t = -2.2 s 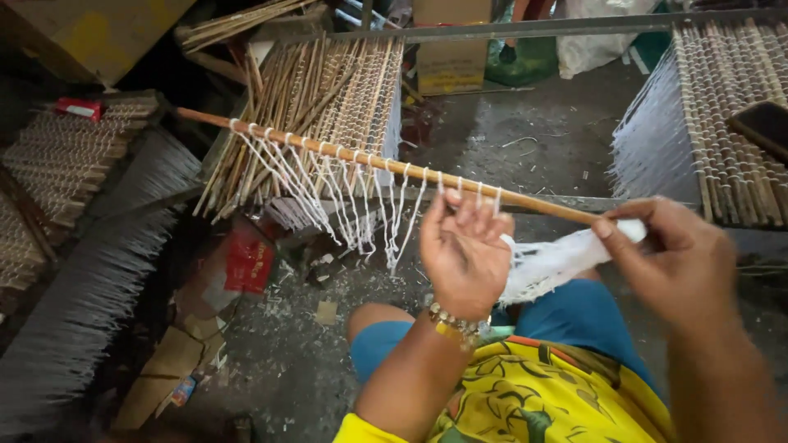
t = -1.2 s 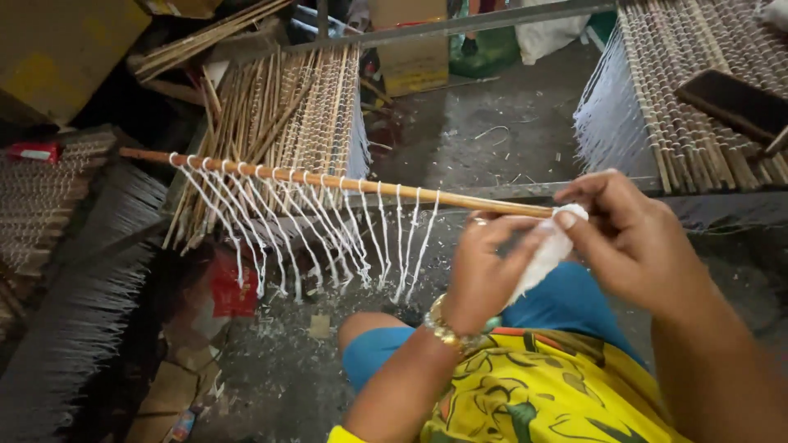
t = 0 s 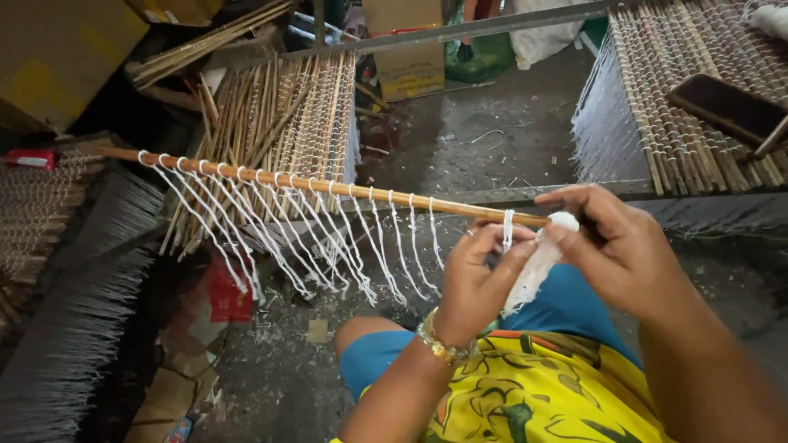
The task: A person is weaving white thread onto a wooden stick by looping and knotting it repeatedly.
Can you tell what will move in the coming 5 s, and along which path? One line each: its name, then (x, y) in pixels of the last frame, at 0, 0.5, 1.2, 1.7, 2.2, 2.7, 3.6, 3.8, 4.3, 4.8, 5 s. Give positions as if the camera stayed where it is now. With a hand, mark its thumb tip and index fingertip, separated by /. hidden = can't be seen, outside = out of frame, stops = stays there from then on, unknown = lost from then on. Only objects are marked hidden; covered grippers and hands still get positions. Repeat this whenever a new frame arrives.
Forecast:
wooden stick: (326, 187) (311, 205) (259, 250) (263, 207) (271, 182) (280, 184) outside outside outside (418, 97) (398, 102)
bundle of white thread: (537, 258) (513, 265) (562, 205) stops
left hand: (529, 243)/(533, 237) (471, 223)/(489, 216) (380, 256)/(391, 247) (487, 229)/(492, 217) (446, 215)/(460, 211) (463, 216)/(467, 213) (442, 258)/(453, 277) (441, 295)/(449, 306) (416, 317)/(421, 324) stops
right hand: (554, 230)/(540, 206) (543, 236)/(530, 225) (583, 147)/(572, 132) (503, 228)/(492, 209) (510, 217)/(519, 207) (513, 214)/(518, 206) (652, 48)/(593, 12) outside (602, 26)/(604, 9) (474, 154)/(467, 144) (434, 168)/(436, 155)

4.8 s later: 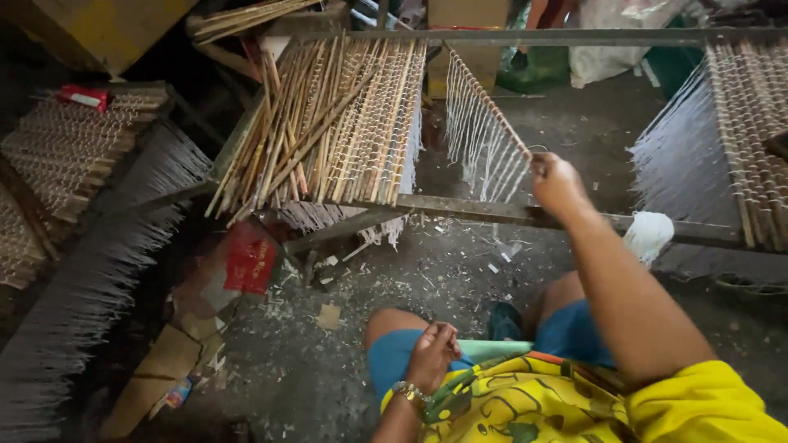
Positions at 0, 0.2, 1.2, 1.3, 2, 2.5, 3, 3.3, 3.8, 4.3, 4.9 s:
wooden stick: (489, 102) (467, 104) (415, 121) stops
wooden stick: hidden hidden hidden hidden hidden (259, 118) (333, 86) (597, 278) (679, 349) (662, 298) (538, 240)
bundle of white thread: (648, 236) (648, 236) (648, 236) (631, 244) (401, 273) (351, 344) (351, 313) (421, 275) (517, 290) (532, 287) (369, 300)
left hand: (449, 325)/(453, 330) (450, 325)/(454, 330) (443, 327)/(449, 333) (458, 324)/(463, 331) (395, 258)/(404, 248) (357, 333)/(348, 315) (342, 298)/(339, 276) (409, 260)/(407, 242) (480, 264)/(488, 252) (520, 274)/(505, 261) (322, 267)/(291, 263)
right hand: (539, 172)/(531, 160) (492, 179)/(495, 165) (594, 199)/(635, 176) (615, 210)/(666, 192) (403, 301)/(399, 274) (249, 195)/(262, 166) (339, 219)/(331, 221) (462, 279)/(482, 267) (521, 276)/(539, 270) (546, 267)/(546, 266) (660, 217)/(660, 223)

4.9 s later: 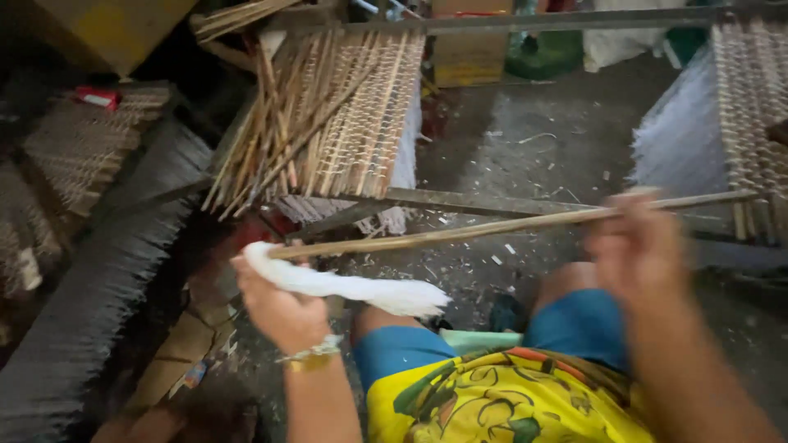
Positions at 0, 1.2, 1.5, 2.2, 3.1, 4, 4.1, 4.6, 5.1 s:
wooden stick: (505, 226) (496, 247) (507, 264) (516, 266) (496, 258) (508, 251) (512, 252) (489, 256) (497, 255)
bundle of white thread: (339, 285) (435, 252) (436, 278) (473, 280) (510, 290) (512, 289) (505, 294) (504, 281) (510, 286)
left hand: (298, 255)/(267, 251) (424, 267)/(429, 263) (356, 236)/(377, 238) (365, 241)/(376, 235) (502, 279)/(502, 270) (472, 257)/(484, 263) (423, 249)/(432, 244) (496, 271)/(492, 240) (503, 277)/(505, 272)
right hand: (632, 202)/(632, 208) (550, 268)/(533, 243) (539, 277)/(531, 262) (549, 281)/(542, 257) (516, 271)/(523, 260) (526, 267)/(556, 258) (527, 266)/(553, 253) (528, 268)/(492, 246) (533, 262)/(529, 250)

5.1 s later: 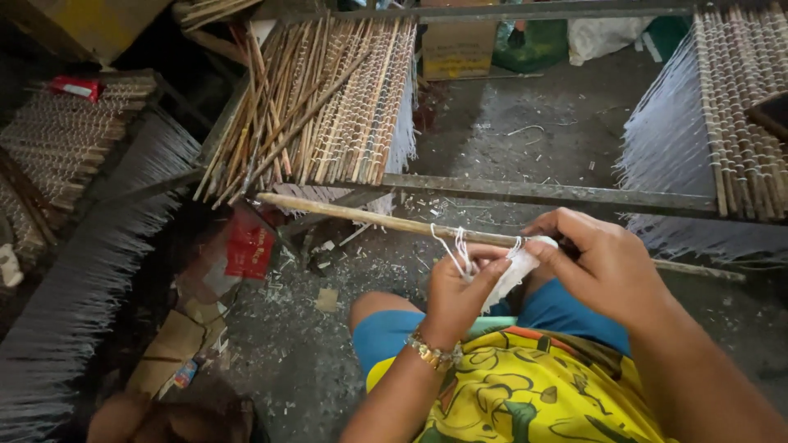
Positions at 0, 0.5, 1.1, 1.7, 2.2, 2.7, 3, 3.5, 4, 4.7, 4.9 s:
wooden stick: (499, 240) (514, 240) (500, 231) (517, 229) (529, 208) (533, 212) (562, 124) (528, 218) (528, 224) (516, 231) (510, 224)
bundle of white thread: (512, 271) (504, 276) (505, 270) (491, 262) (538, 264) (531, 252) (605, 229) (548, 249) (524, 278) (526, 268) (525, 260)
left hand: (505, 262)/(506, 257) (460, 248)/(452, 254) (444, 232)/(467, 247) (372, 222)/(382, 229) (363, 217)/(379, 236) (360, 219)/(367, 233) (378, 250)/(400, 266) (524, 233)/(517, 253) (482, 236)/(470, 225) (528, 249)/(531, 249) (514, 245)/(491, 260)
right hand: (535, 245)/(530, 235) (543, 250)/(539, 234) (533, 243)/(535, 234) (527, 240)/(539, 226) (569, 224)/(582, 207) (574, 213)/(584, 209) (693, 133)/(667, 137) (592, 211)/(579, 214) (564, 237)/(562, 228) (559, 229)/(550, 226) (549, 233)/(545, 222)

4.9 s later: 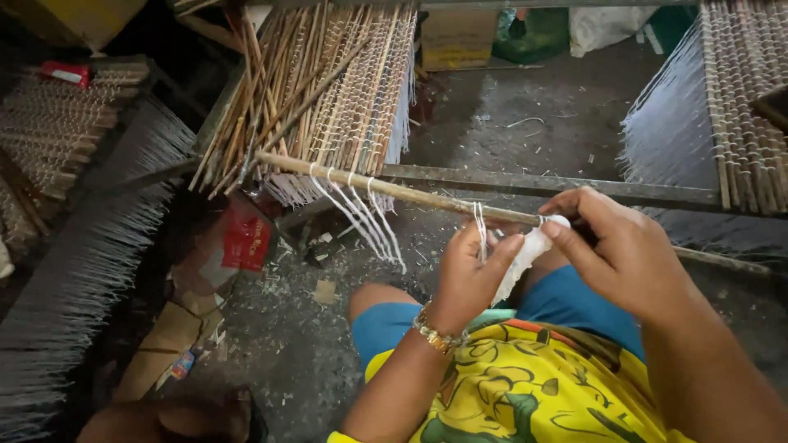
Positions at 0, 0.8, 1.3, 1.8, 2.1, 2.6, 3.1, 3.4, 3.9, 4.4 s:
wooden stick: (511, 217) (512, 223) (523, 214) (519, 210) (510, 212) (516, 213) (529, 185) (544, 108) (548, 170) (550, 192)
bundle of white thread: (526, 253) (533, 256) (517, 262) (518, 269) (517, 266) (513, 257) (535, 245) (588, 216) (584, 237) (570, 240)
left hand: (516, 239)/(492, 253) (527, 247)/(535, 238) (440, 215)/(452, 215) (442, 214)/(455, 211) (458, 216)/(473, 237) (379, 204)/(393, 211) (405, 197)/(422, 222) (416, 251)/(432, 260) (433, 187)/(439, 148) (491, 212)/(494, 169)
right hand: (551, 226)/(547, 215) (541, 236)/(556, 225) (563, 228)/(538, 205) (564, 226)/(535, 199) (551, 227)/(523, 200) (550, 229)/(553, 217) (571, 191)/(575, 181) (645, 132)/(652, 113) (621, 191)/(629, 177) (598, 203)/(604, 192)

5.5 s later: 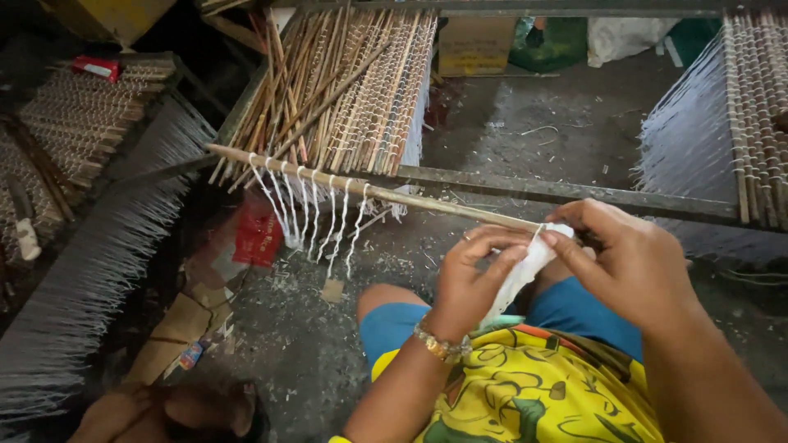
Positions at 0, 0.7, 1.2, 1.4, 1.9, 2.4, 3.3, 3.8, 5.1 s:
wooden stick: (474, 214) (465, 214) (459, 213) (457, 212) (461, 214) (447, 214) (445, 204) (460, 200) (497, 181)
bundle of white thread: (527, 265) (527, 268) (535, 267) (531, 269) (530, 266) (531, 263) (521, 268) (527, 254) (561, 241)
left hand: (519, 248)/(529, 247) (527, 250)/(529, 245) (534, 252)/(541, 248) (526, 244)/(535, 230) (528, 242)/(526, 215) (526, 243)/(501, 270) (466, 220)/(482, 237) (449, 211)/(455, 237) (523, 228)/(533, 215)
right hand: (553, 239)/(557, 226) (558, 235)/(553, 218) (552, 242)/(558, 230) (549, 242)/(564, 230) (562, 232)/(560, 222) (559, 235)/(557, 227) (556, 236)/(560, 220) (548, 228)/(550, 218) (595, 210)/(588, 197)

